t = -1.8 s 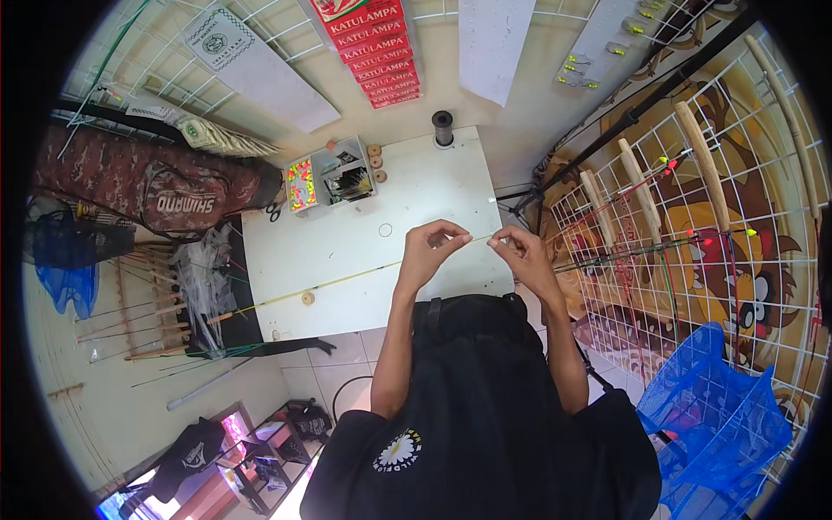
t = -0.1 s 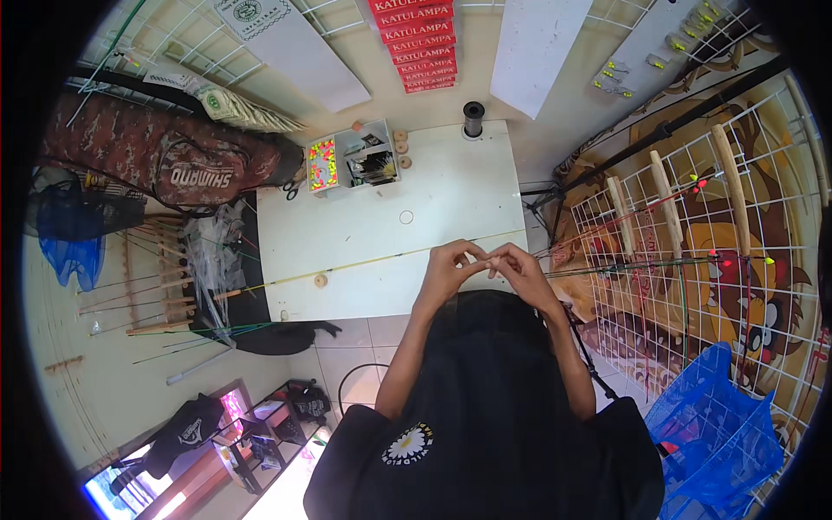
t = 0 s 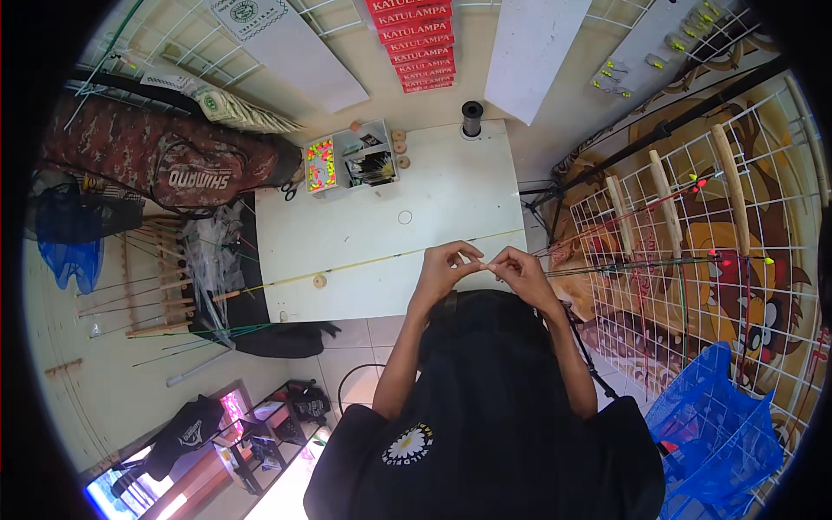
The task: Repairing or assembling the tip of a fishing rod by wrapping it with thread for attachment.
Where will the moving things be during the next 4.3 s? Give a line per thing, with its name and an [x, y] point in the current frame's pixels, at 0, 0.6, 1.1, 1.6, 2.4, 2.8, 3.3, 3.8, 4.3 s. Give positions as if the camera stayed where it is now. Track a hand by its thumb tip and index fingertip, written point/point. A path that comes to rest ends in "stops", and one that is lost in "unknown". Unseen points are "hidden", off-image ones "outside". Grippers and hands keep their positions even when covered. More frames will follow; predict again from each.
left hand: [483, 266]/[479, 258] [475, 250]/[471, 241] [469, 248]/[464, 242] [457, 245]/[454, 241] [466, 248]/[467, 244] [427, 234]/[425, 234] [374, 238]/[374, 239] [347, 254]/[348, 256] [355, 260]/[350, 263]
right hand: [491, 266]/[492, 267] [499, 258]/[501, 258] [513, 251]/[517, 252] [557, 229]/[558, 229] [564, 227]/[563, 229] [568, 225]/[567, 225] [550, 222]/[550, 222] [569, 217]/[568, 219] [558, 215]/[557, 216]

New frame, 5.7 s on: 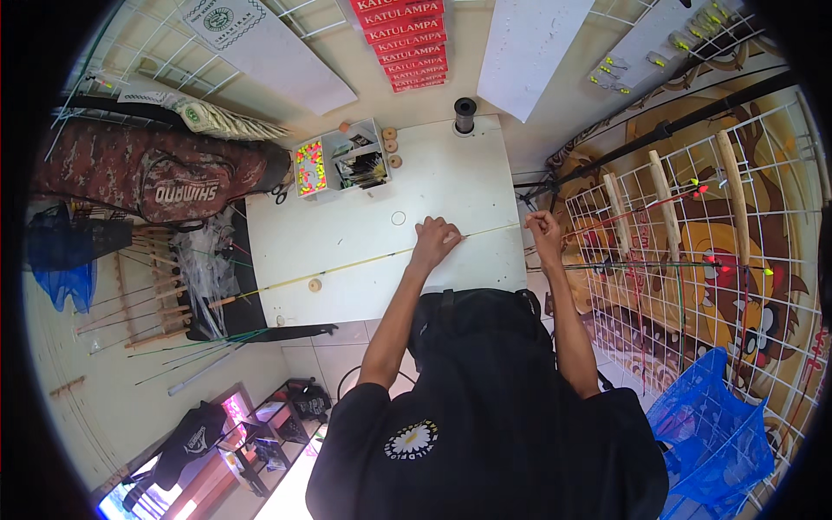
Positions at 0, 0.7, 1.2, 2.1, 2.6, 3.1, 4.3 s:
thin yellow fishing rod with wooden handle: [395, 252] [392, 254] [385, 255] [321, 296] [288, 303] [274, 302] [275, 292]
left hand: [462, 241]/[455, 238] [450, 238]/[443, 238] [448, 233]/[439, 234] [412, 237]/[401, 241] [397, 241]/[386, 245] stops
right hand: [526, 218]/[528, 217] [509, 222]/[510, 221] [509, 217]/[510, 214] [457, 248]/[449, 239] [443, 262]/[427, 250] [436, 255]/[430, 253] [428, 249]/[420, 240]

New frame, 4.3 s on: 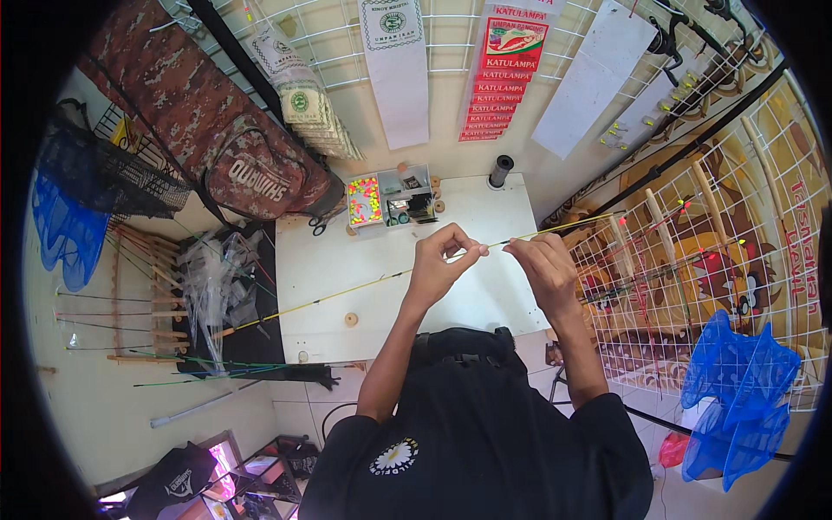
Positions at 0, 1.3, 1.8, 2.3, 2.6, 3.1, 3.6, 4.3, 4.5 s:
left hand: [479, 249]/[470, 253] [483, 241]/[469, 247] [484, 242]/[470, 250] [486, 241]/[472, 249] [486, 241]/[472, 249] [484, 242]/[476, 229] [507, 270]/[506, 247] [498, 259]/[496, 246] [498, 252]/[492, 244]

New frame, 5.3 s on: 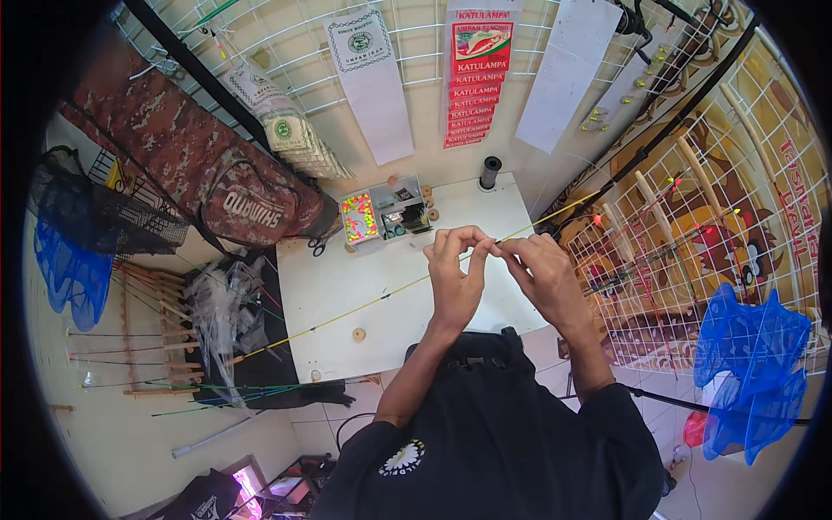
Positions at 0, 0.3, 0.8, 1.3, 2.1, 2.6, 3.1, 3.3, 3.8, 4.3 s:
thin yellow fishing rod with wooden handle: [387, 295] [389, 294] [393, 299] [393, 304] [389, 305] [387, 309] [384, 312] stops
left hand: [490, 242]/[486, 240] [488, 241]/[482, 239] [500, 242]/[493, 239] [501, 249]/[494, 245] [500, 263]/[485, 239] [496, 250]/[486, 235] [497, 250]/[500, 244] [495, 251]/[498, 251] [496, 253]/[494, 253] [488, 257]/[484, 259]

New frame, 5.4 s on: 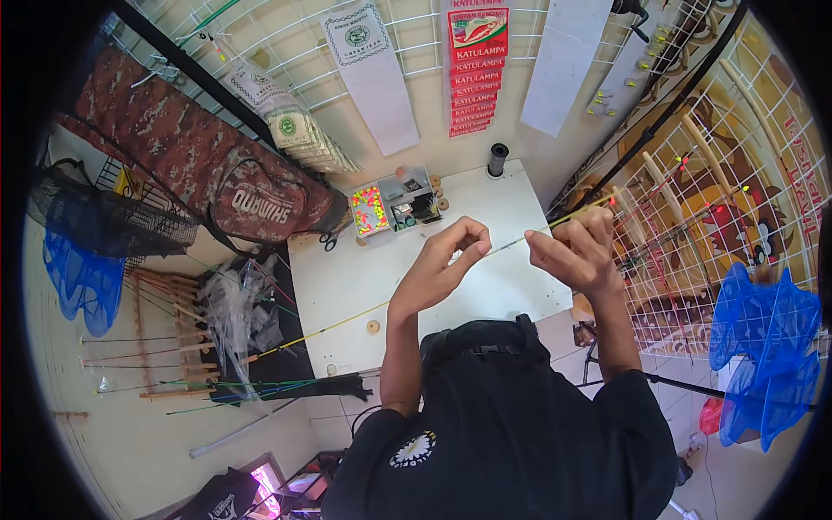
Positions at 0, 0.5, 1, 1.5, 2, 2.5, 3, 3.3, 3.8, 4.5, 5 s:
thin yellow fishing rod with wooden handle: [387, 303] [392, 289] [398, 282] [415, 267] [410, 254] [399, 250] [395, 205] [393, 189] [345, 129] [236, 53] [221, 16]
left hand: [490, 247]/[487, 249] [480, 233]/[478, 237] [450, 248]/[452, 235] [418, 268]/[419, 264] [401, 268]/[398, 261] [376, 275]/[375, 261] [363, 239]/[362, 231] [356, 220]/[356, 211] [314, 181]/[314, 170] [238, 113]/[239, 103] [223, 14]/[232, 6]
right hand: [537, 242]/[532, 236] [532, 260]/[533, 253] [501, 224]/[494, 220] [497, 215]/[490, 209] [506, 196]/[498, 192] [525, 153]/[514, 147] [530, 109]/[510, 97] [508, 110]/[492, 95] [505, 115]/[488, 93] [348, 245]/[330, 208] [341, 237]/[327, 187]

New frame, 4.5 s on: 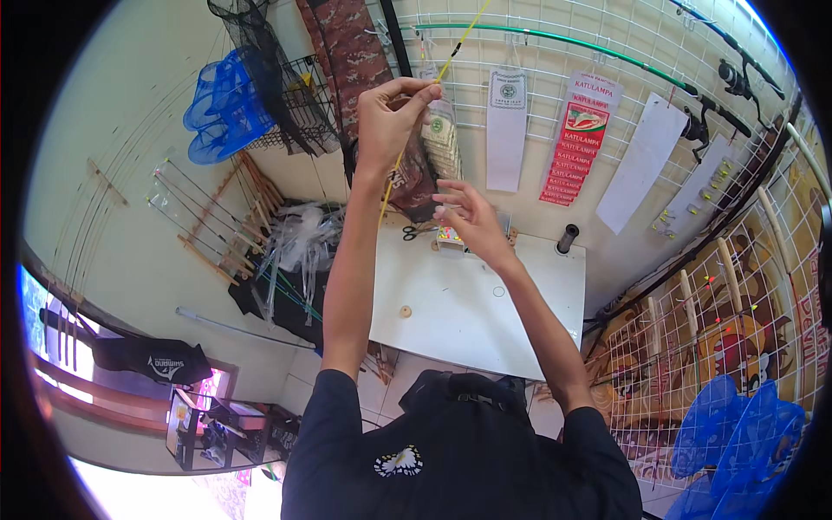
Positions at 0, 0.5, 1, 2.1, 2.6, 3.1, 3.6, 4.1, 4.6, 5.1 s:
thin yellow fishing rod with wooden handle: [449, 62] [458, 43] [472, 56] [509, 35] [505, 33] [499, 37] [530, 83] [524, 105] [524, 122] [523, 129]
left hand: [435, 92]/[435, 88] [461, 43]/[463, 41] [473, 36]/[477, 34] [511, 45]/[513, 45] [508, 42]/[509, 45] [497, 39]/[510, 41] [517, 102]/[518, 88] [496, 180]/[501, 174] [499, 219]/[494, 208] [488, 243]/[487, 242]
right hand: [441, 210]/[442, 184] [442, 200]/[449, 169] [471, 189]/[476, 165] [528, 97]/[531, 95] [519, 151]/[518, 148] [497, 198]/[498, 199] [501, 200]/[502, 201] [503, 199]/[505, 200] [508, 200]/[508, 201] [510, 200]/[510, 202]

